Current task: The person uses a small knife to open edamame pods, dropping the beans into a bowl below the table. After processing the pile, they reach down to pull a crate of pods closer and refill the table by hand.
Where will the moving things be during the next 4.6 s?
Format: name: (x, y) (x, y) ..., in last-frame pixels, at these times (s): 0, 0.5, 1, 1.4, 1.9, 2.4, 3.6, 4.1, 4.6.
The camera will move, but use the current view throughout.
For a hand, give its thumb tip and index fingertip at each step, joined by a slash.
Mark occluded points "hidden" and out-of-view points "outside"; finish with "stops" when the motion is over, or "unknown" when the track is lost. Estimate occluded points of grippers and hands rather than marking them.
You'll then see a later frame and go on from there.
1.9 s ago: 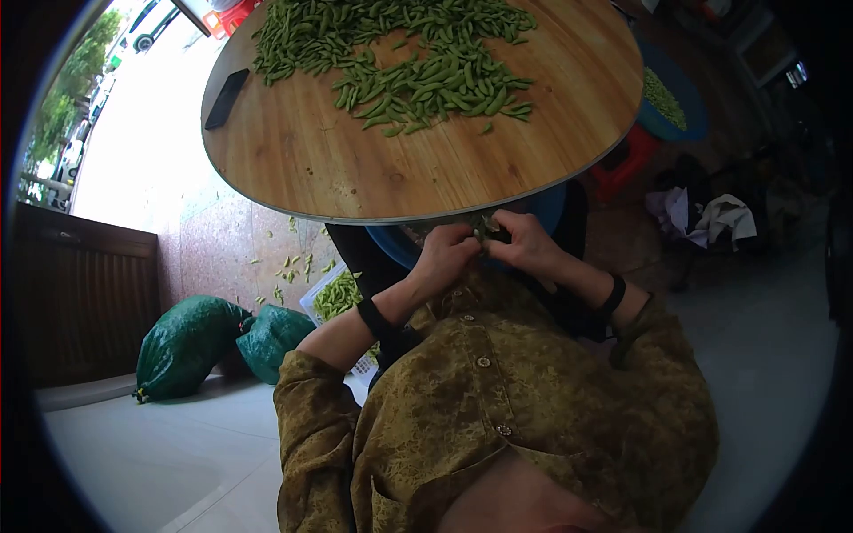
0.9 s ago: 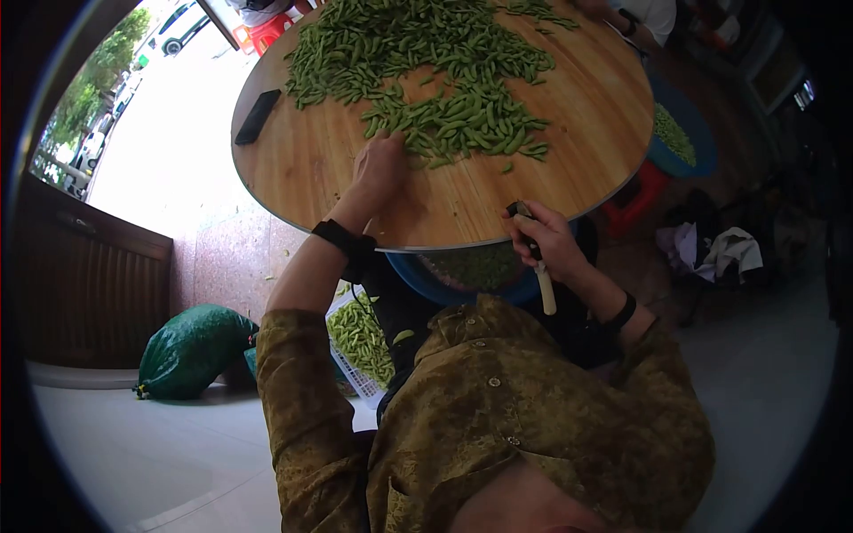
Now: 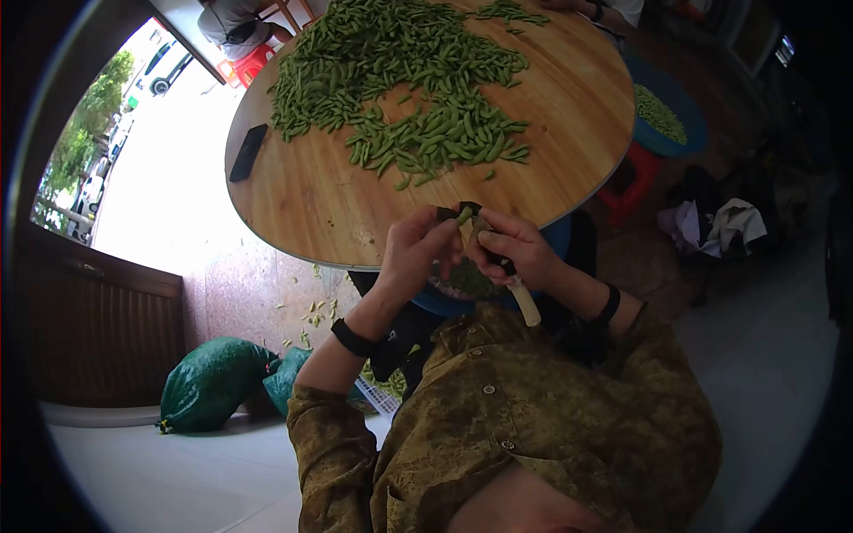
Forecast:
small knife with cream handle: (508, 270) (506, 274) (515, 280) (509, 274) (499, 250) (494, 262) (504, 273) stops
green edamame pod: (464, 216) (467, 217) (470, 222) (467, 223) (476, 247) (476, 265) hidden hidden hidden
green edamame pod: hidden hidden hidden hidden hidden hidden (417, 207) (459, 222) (461, 234)
left hand: (452, 221)/(458, 224) (451, 226)/(459, 225) (463, 231)/(460, 227) (454, 222)/(458, 236) (469, 260)/(468, 264) (472, 288)/(469, 283) (417, 210)/(414, 209) (453, 224)/(458, 227) (452, 235)/(456, 228)
right hand: (485, 236)/(458, 219) (483, 235)/(467, 234) (491, 229)/(468, 222) (488, 236)/(472, 235) (486, 258)/(484, 236) (487, 268)/(485, 251) (481, 236)/(461, 226) (478, 241)/(463, 242) (478, 248)/(454, 226)

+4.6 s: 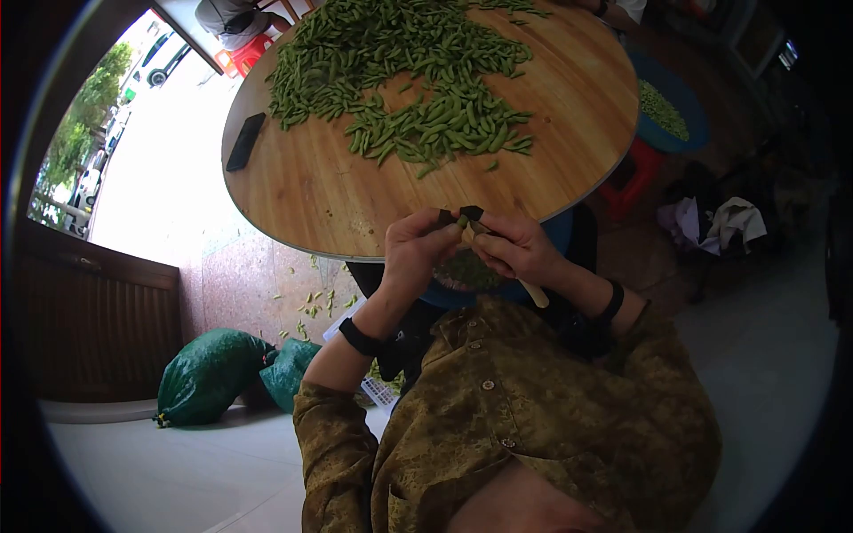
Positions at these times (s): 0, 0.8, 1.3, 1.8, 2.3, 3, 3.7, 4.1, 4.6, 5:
small knife with cream handle: (509, 264) (545, 254) (536, 254) (524, 267) (525, 266) (522, 270) (534, 271) (536, 281) (531, 278) (543, 275)
green edamame pod: hidden hidden hidden (482, 213) (476, 214) (480, 219) (485, 226) (482, 237) (489, 235) (493, 237)
left hand: (455, 227)/(458, 219) (381, 310)/(379, 306) (424, 172)/(423, 166) (471, 216)/(477, 220) (467, 217)/(468, 226) (471, 224)/(478, 221) (477, 231)/(480, 225) (478, 249)/(465, 248) (478, 230)/(486, 229) (476, 249)/(483, 228)
right hand: (482, 241)/(457, 217) (520, 230)/(515, 228) (513, 223)/(505, 224) (502, 233)/(477, 209) (500, 242)/(487, 228) (502, 240)/(476, 221) (509, 234)/(487, 227) (507, 246)/(479, 231) (504, 249)/(493, 252) (517, 247)/(493, 230)

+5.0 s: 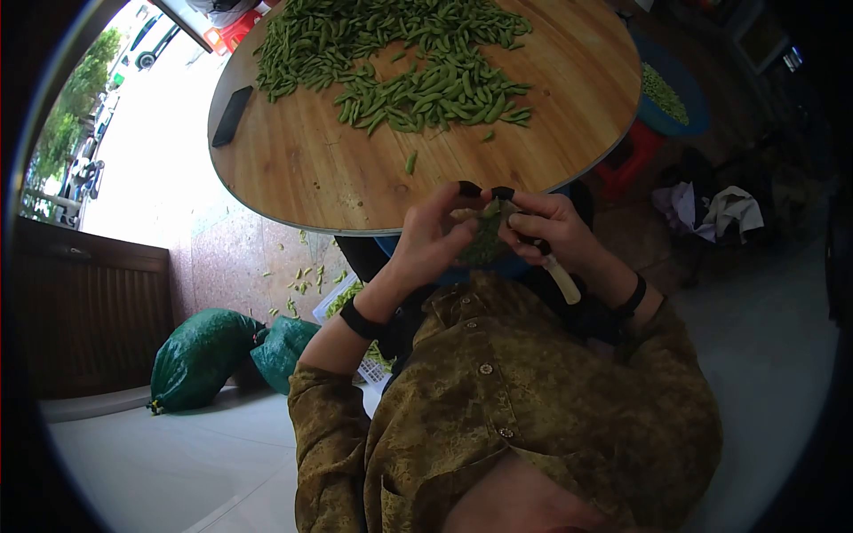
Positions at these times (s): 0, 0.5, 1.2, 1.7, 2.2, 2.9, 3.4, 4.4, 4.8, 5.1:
small knife with cream handle: (542, 252) (535, 252) (521, 252) (523, 253) (536, 255) (531, 248) (537, 240) (540, 244) (560, 224) (556, 223)
green edamame pod: (411, 161) (411, 161) (481, 201) (481, 199) (483, 202) (487, 189) (489, 191) hidden hidden hidden
left hand: (471, 222)/(478, 200) (365, 222)/(359, 221) (468, 199)/(471, 208) (467, 200)/(471, 203) (481, 211)/(477, 204) (475, 183)/(481, 192) (477, 197)/(491, 185) (344, 232)/(338, 224) (449, 134)/(442, 125) (458, 112)/(451, 105)
right hand: (515, 220)/(490, 202) (507, 222)/(485, 196) (498, 220)/(473, 193) (499, 221)/(472, 194) (511, 210)/(485, 200) (507, 209)/(479, 190) (508, 213)/(492, 182) (515, 208)/(495, 193) (543, 176)/(524, 159) (540, 178)/(520, 161)

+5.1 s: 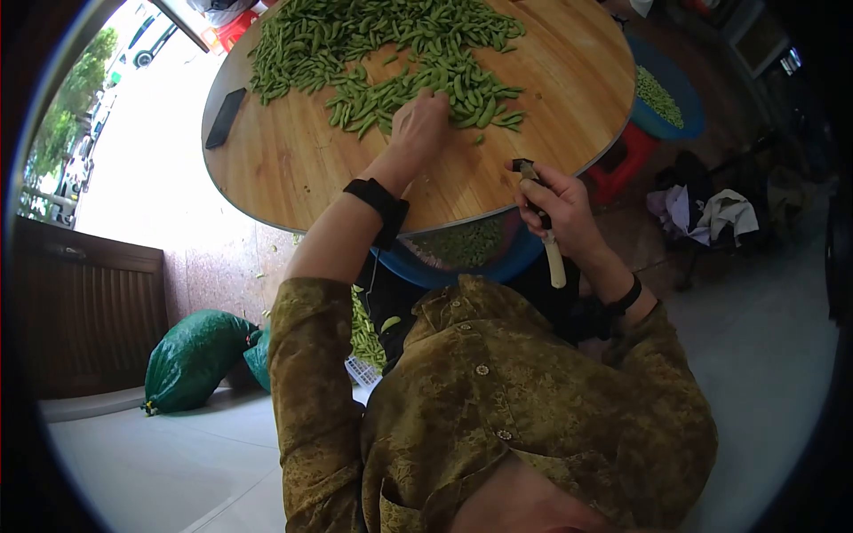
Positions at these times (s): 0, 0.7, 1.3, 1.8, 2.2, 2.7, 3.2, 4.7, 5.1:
small knife with cream handle: (545, 228) (501, 240) (501, 250) (508, 250) (504, 252) (506, 254) (520, 258) (520, 250) (512, 235)
green edamame pod: hidden (452, 174) (454, 198) (453, 194) (456, 201) (460, 212) (466, 223) hidden hidden
left hand: (448, 116)/(441, 109) (443, 181)/(446, 182) (456, 205)/(457, 191) (451, 200)/(455, 199) (450, 205)/(453, 203) (447, 206)/(450, 205) (455, 223)/(459, 216) (409, 145)/(422, 136) (456, 172)/(448, 162)
right hand: (529, 183)/(509, 166) (473, 200)/(451, 181) (473, 206)/(462, 208) (485, 214)/(462, 191) (477, 222)/(450, 196) (477, 228)/(452, 201) (490, 234)/(460, 214) (486, 235)/(479, 226) (493, 187)/(477, 180)

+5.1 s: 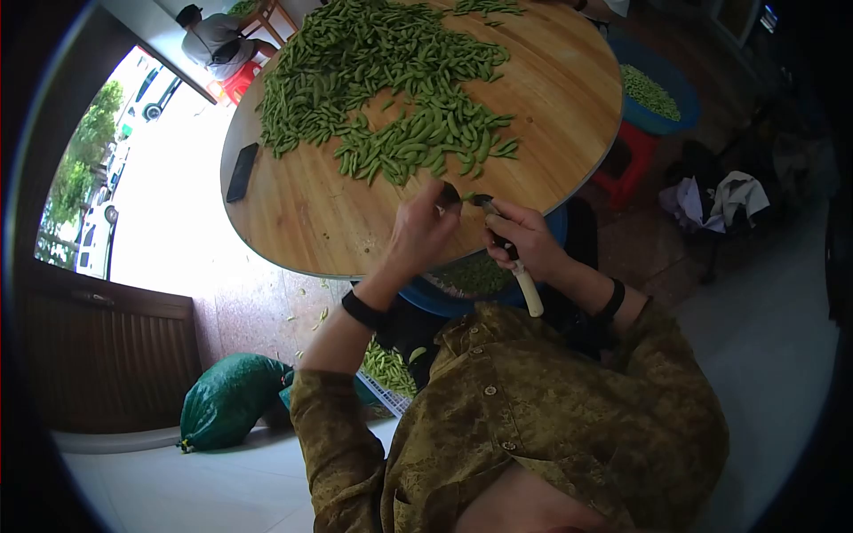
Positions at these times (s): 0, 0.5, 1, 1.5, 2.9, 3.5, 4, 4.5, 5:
small knife with cream handle: (514, 260) (508, 271) (511, 271) (502, 263) (514, 282) (515, 283) (495, 270) (527, 276) (525, 279)
green edamame pod: (468, 199) (461, 217) (463, 224) (467, 242) (465, 239) (469, 249) (472, 260) hidden hidden
left hand: (456, 208)/(448, 200) (458, 229)/(459, 221) (459, 235)/(461, 226) (454, 237)/(462, 232) (463, 251)/(461, 243) (458, 254)/(461, 250) (466, 255)/(466, 256) (345, 296)/(340, 288) (398, 362)/(390, 365)
right hand: (491, 218)/(476, 213) (483, 234)/(459, 222) (484, 240)/(460, 229) (484, 253)/(477, 247) (487, 255)/(460, 241) (492, 257)/(465, 247) (482, 277)/(463, 250) (505, 256)/(491, 242) (507, 259)/(493, 247)

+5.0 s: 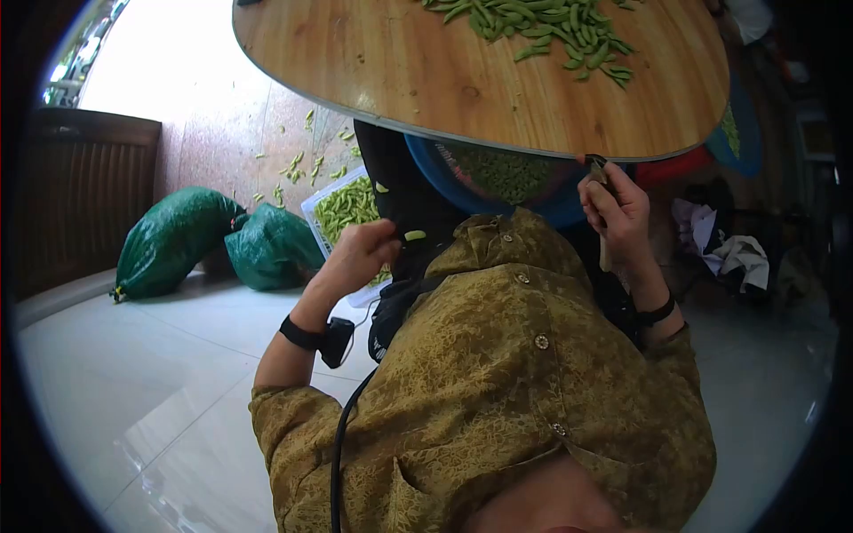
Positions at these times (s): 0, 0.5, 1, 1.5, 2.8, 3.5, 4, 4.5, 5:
small knife with cream handle: (601, 219) (604, 208) (607, 192) (613, 205) (634, 175) (581, 196) (549, 197) (591, 174) (608, 173)
green edamame pod: hidden hidden (560, 79) (589, 114) (609, 156) (558, 195) hidden hidden hidden
left hand: (395, 246)/(383, 246) (530, 53)/(520, 44) (549, 84)/(540, 93) (574, 117)/(578, 109) (593, 170)/(585, 172) (544, 219)/(539, 212) (524, 202)/(525, 190) (524, 205)/(526, 192) (337, 208)/(334, 196)
right hand: (592, 186)/(580, 164) (594, 171)/(581, 142) (608, 138)/(585, 105) (613, 149)/(588, 122) (613, 171)/(624, 154) (563, 192)/(567, 183) (538, 196)/(538, 184) (572, 176)/(575, 165) (590, 172)/(587, 167)

